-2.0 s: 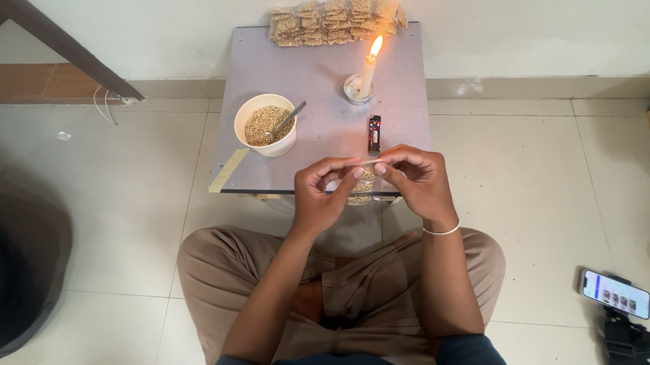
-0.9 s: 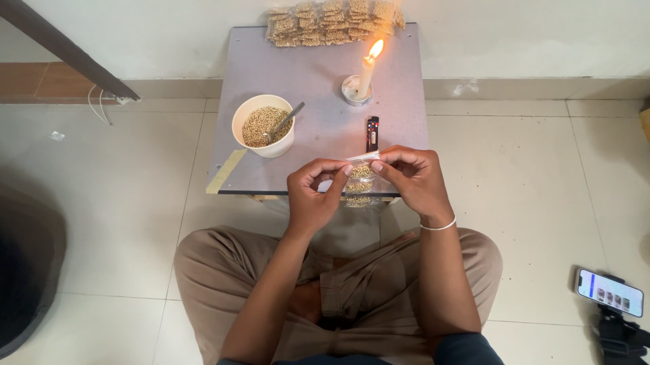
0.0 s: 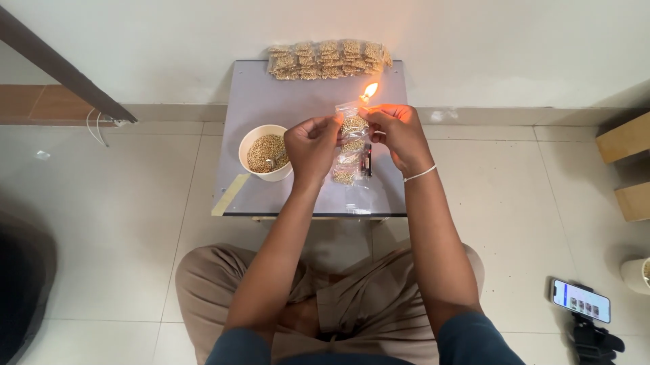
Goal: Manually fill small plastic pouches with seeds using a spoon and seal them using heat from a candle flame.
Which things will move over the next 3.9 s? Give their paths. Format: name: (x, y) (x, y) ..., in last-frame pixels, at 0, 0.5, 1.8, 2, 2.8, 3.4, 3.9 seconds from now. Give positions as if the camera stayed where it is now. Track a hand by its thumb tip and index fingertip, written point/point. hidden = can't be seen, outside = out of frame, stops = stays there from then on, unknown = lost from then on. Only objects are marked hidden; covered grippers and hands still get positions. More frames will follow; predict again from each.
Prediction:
clear plastic strip of seed pouches: (350, 148) (356, 153) (373, 150) (356, 152) (377, 156) (372, 188) (370, 218)
left hand: (338, 117)/(339, 120) (339, 116)/(342, 120) (360, 110)/(363, 114) (340, 113)/(343, 118) (373, 122)/(374, 120) (376, 175)/(378, 170) (367, 191)/(369, 181)
right hand: (363, 111)/(367, 123) (370, 107)/(371, 116) (391, 104)/(392, 112) (372, 106)/(371, 114) (409, 119)/(403, 123) (396, 170)/(395, 157) (387, 182)/(388, 179)

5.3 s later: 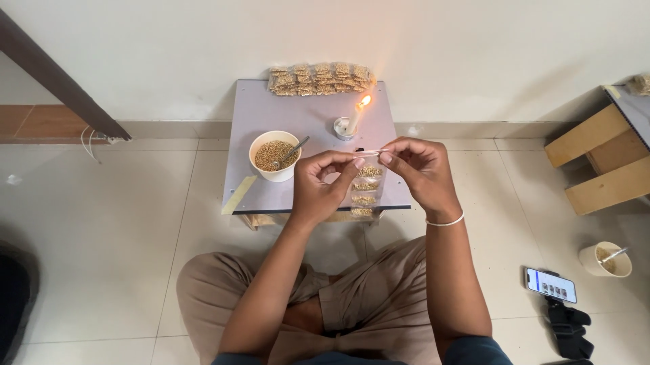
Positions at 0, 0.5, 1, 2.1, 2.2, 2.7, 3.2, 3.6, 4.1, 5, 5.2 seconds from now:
clear plastic strip of seed pouches: (366, 185) (362, 177) (354, 162) (367, 154) (370, 155) (397, 165) (391, 178) (387, 195) (383, 227) (347, 251) (342, 264)
left hand: (360, 164)/(360, 158) (354, 153)/(355, 150) (343, 122)/(343, 127) (361, 111)/(362, 114) (366, 112)/(367, 119) (386, 149)/(379, 146) (395, 174)/(377, 156) (389, 186)/(368, 154) (385, 236)/(359, 185) (363, 260)/(367, 224) (352, 275)/(357, 246)
right hand: (383, 157)/(382, 155) (378, 147)/(376, 147) (365, 121)/(362, 125) (383, 110)/(384, 119) (389, 111)/(389, 121) (417, 136)/(412, 138) (408, 156)/(404, 151) (404, 169)/(401, 161) (405, 187)/(381, 191) (366, 228)/(353, 208) (348, 225)/(339, 215)

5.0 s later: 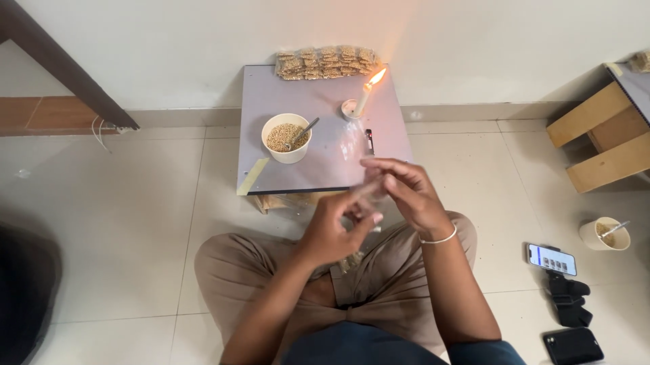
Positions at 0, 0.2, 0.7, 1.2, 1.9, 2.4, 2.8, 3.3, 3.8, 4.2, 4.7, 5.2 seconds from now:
clear plastic strip of seed pouches: (362, 208) (357, 222) (330, 227) (314, 209) (306, 195) (297, 185) (290, 186) (293, 191) (291, 186) (292, 182) stops
metal spoon: (302, 134) (302, 134) (302, 134) (302, 134) (302, 134) (302, 134) (305, 125) (305, 128) (306, 117) (299, 97) (297, 98) (293, 104)
left hand: (377, 217)/(380, 182) (366, 231)/(370, 204) (341, 223)/(346, 201) (320, 179)/(318, 165) (299, 169)/(297, 160) (283, 164)/(280, 157) (270, 161)/(256, 157) (275, 164)/(273, 159) (279, 154)/(278, 149) (282, 147)/(279, 140) (283, 146)/(279, 138) (283, 143)/(280, 135)
right hand: (380, 186)/(366, 169) (362, 186)/(353, 178) (346, 235)/(325, 196) (328, 225)/(317, 204) (314, 194)/(307, 185) (321, 152)/(318, 147) (312, 114)/(310, 119) (313, 122)/(311, 126) (323, 106)/(318, 110) (315, 75)/(310, 88) (310, 75)/(308, 89) (299, 83)/(299, 96)

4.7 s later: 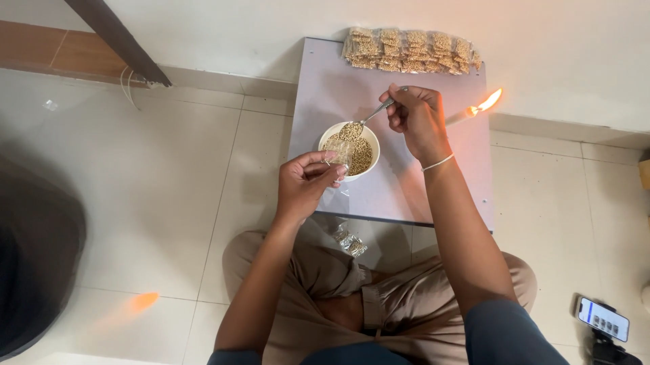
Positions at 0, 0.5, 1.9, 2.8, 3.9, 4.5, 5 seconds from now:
clear plastic strip of seed pouches: (341, 209) (343, 208) (343, 211) (363, 252) outside outside outside
metal spoon: (371, 116) (364, 121) (354, 126) (392, 133) (369, 162) stops
left hand: (340, 169)/(336, 154) (342, 166)/(337, 151) (336, 153)/(341, 148) (372, 179)/(378, 162) (455, 336)/(461, 325) outside outside
right hand: (393, 86)/(385, 102) (376, 93)/(371, 110) (356, 101)/(354, 114) (418, 122)/(408, 124) (460, 348)/(464, 336) outside outside

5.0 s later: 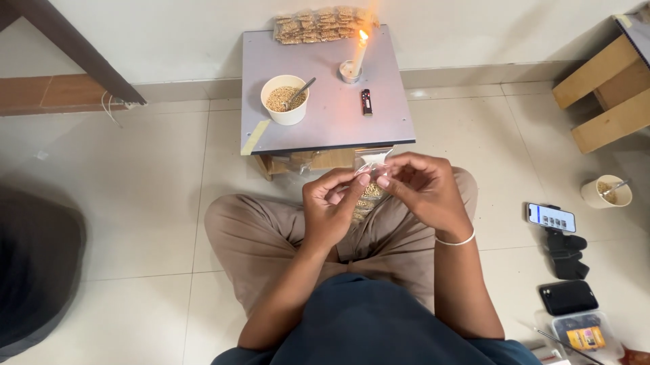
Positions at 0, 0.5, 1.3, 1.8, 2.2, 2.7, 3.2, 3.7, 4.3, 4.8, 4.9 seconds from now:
clear plastic strip of seed pouches: (370, 189) (371, 192) (372, 188) (366, 183) (363, 189) (363, 182) (362, 175) (359, 148) (362, 127) (356, 119) (357, 118)
left hand: (365, 182)/(368, 173) (361, 177)/(354, 159) (376, 196)/(354, 149) (360, 179)/(356, 160) (359, 176)/(360, 162) (355, 169)/(355, 161) (357, 160)/(360, 151) (352, 133)/(355, 129) (355, 116)/(357, 111) (348, 108)/(349, 105) (348, 106)/(350, 104)
right hand: (382, 180)/(382, 168) (385, 176)/(385, 164) (385, 169)/(389, 134) (380, 177)/(379, 157) (378, 180)/(376, 167) (376, 170)/(377, 159) (377, 157)/(376, 153) (376, 131)/(375, 127) (376, 114)/(376, 114) (369, 106)/(369, 106) (370, 104)/(369, 104)

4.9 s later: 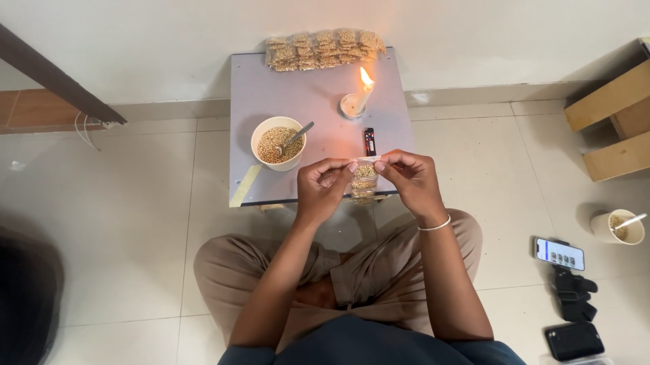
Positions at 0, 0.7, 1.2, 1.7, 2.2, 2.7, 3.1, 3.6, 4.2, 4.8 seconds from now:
clear plastic strip of seed pouches: (364, 180) (358, 149) (358, 147) (365, 148) (373, 145) (382, 145) (401, 151) (407, 162) (401, 188) (400, 198)
left hand: (353, 167)/(355, 163) (344, 107)/(344, 111) (340, 101)/(342, 103) (350, 95)/(352, 98) (361, 91)/(363, 93) (376, 94)/(376, 100) (394, 143)/(386, 135) (406, 165)/(404, 137) (401, 176)/(403, 164) (396, 186)/(390, 173)
right hand: (378, 165)/(377, 165) (368, 105)/(364, 108) (365, 97)/(364, 103) (377, 90)/(375, 98) (386, 88)/(385, 94) (403, 93)/(400, 97) (422, 125)/(420, 122) (430, 149)/(431, 122) (419, 166)/(425, 143) (419, 175)/(423, 166)

